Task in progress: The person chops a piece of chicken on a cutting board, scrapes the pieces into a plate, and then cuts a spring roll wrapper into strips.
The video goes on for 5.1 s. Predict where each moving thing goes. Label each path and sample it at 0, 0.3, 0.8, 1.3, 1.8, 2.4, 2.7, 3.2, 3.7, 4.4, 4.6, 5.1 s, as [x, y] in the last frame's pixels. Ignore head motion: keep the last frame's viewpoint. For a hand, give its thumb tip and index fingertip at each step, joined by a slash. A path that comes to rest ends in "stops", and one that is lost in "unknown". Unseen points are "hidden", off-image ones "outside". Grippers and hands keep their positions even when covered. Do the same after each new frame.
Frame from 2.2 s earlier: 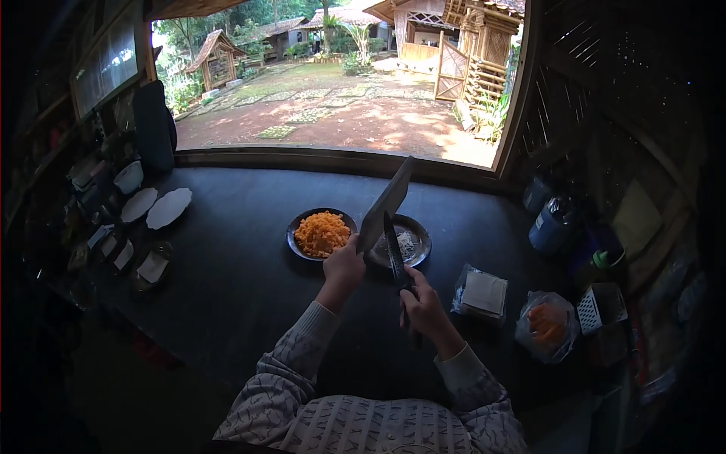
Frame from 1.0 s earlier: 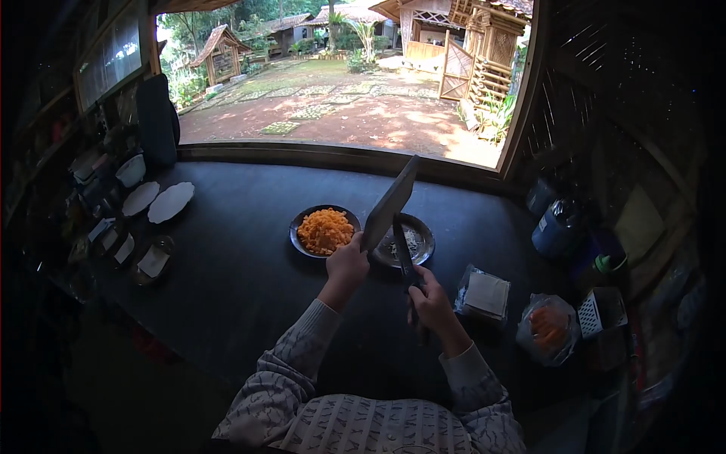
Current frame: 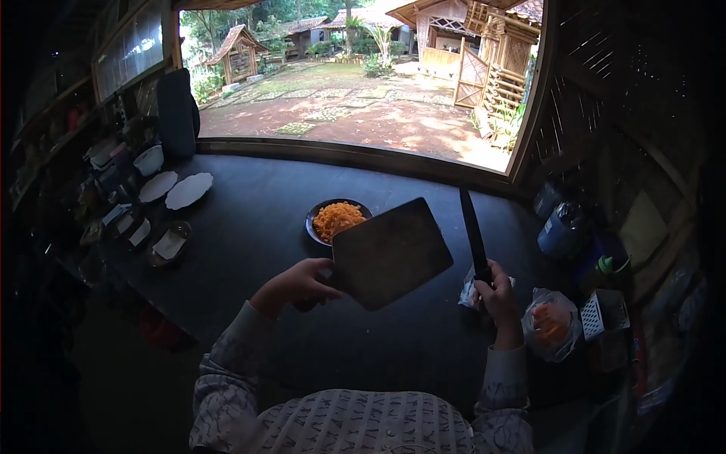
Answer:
wooden cutting board: [389, 253] [383, 294] [394, 318] [392, 313] stops
black-handled kitchen knife: [476, 245] [459, 271] [451, 280] [438, 285] [427, 286] [431, 272] [431, 272] [431, 272] [431, 272] [429, 286] [429, 286] [413, 296]
spring roll wrapper sheet: hidden hidden hidden hidden hidden hidden hidden [487, 291] [458, 301] [378, 312] stops
left hand: [342, 290]/[343, 267] [327, 324]/[332, 305] [337, 332]/[341, 317] [335, 315]/[335, 302] [343, 307]/[345, 289] [486, 285]/[490, 271] [491, 284]/[492, 264] [491, 275]/[492, 270] [459, 279]/[460, 277] [365, 305]/[361, 292] [366, 311]/[362, 297] [358, 293]/[358, 275]
right hand: [474, 280]/[474, 262] [458, 305]/[461, 292] [450, 313]/[454, 299] [446, 315]/[454, 293] [435, 313]/[440, 295] [505, 292]/[511, 282] [499, 292]/[509, 284] [498, 292]/[507, 283] [476, 291]/[477, 291] [441, 304]/[444, 291] [441, 305]/[448, 293] [436, 310]/[432, 296]

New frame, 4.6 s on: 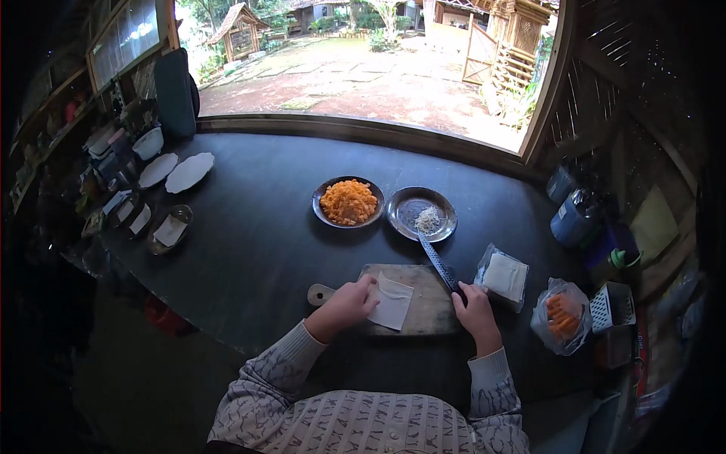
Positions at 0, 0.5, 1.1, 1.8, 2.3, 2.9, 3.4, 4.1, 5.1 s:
black-handled kitchen knife: [444, 271] [428, 284] [414, 290] [418, 296] [410, 298] [410, 296] [410, 290] [408, 299] [407, 298]
spring roll wrapper sheet: [390, 303] [386, 301] [386, 301] [390, 304] [376, 295] [385, 308] stops
left hand: [377, 298]/[373, 282] [370, 279]/[369, 260] [367, 278]/[370, 274] [396, 313]/[388, 288] [383, 323]/[387, 294] [393, 321]/[392, 296] [396, 319]/[389, 288] [395, 317]/[385, 294] [396, 318]/[388, 299]
right hand: [455, 291]/[461, 279] [450, 298]/[446, 283] [443, 305]/[432, 294] [449, 320]/[443, 305] [434, 339]/[425, 314] stops

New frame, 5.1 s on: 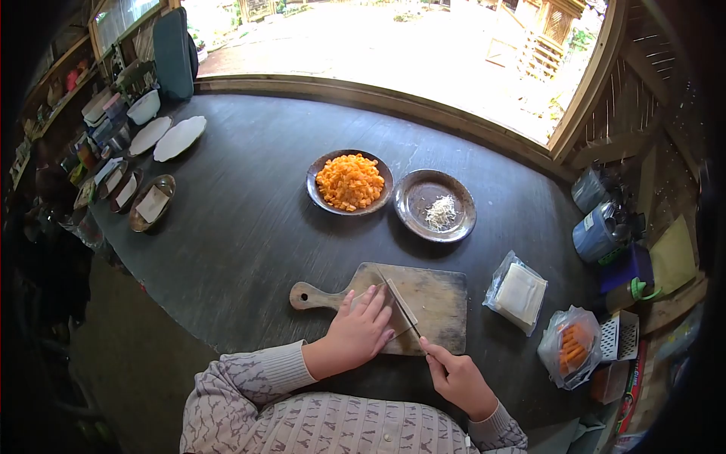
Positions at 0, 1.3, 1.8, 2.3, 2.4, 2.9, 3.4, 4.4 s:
black-handled kitchen knife: [407, 318] [413, 329] [419, 340] [419, 339] [415, 335] [417, 327] [406, 332] [406, 329]
left hand: [391, 331]/[385, 306] [396, 341]/[398, 324] [399, 343]/[398, 321] [399, 349]/[399, 323] [399, 348]/[398, 323] [389, 335]/[390, 315] [388, 336]/[383, 315] [388, 334]/[382, 319]
right hand: [428, 359]/[422, 338] [436, 368]/[430, 349] [443, 386]/[440, 365] [440, 382]/[436, 362] [437, 377]/[433, 357] [436, 369]/[434, 348] [426, 372]/[421, 351] [426, 368]/[421, 349]

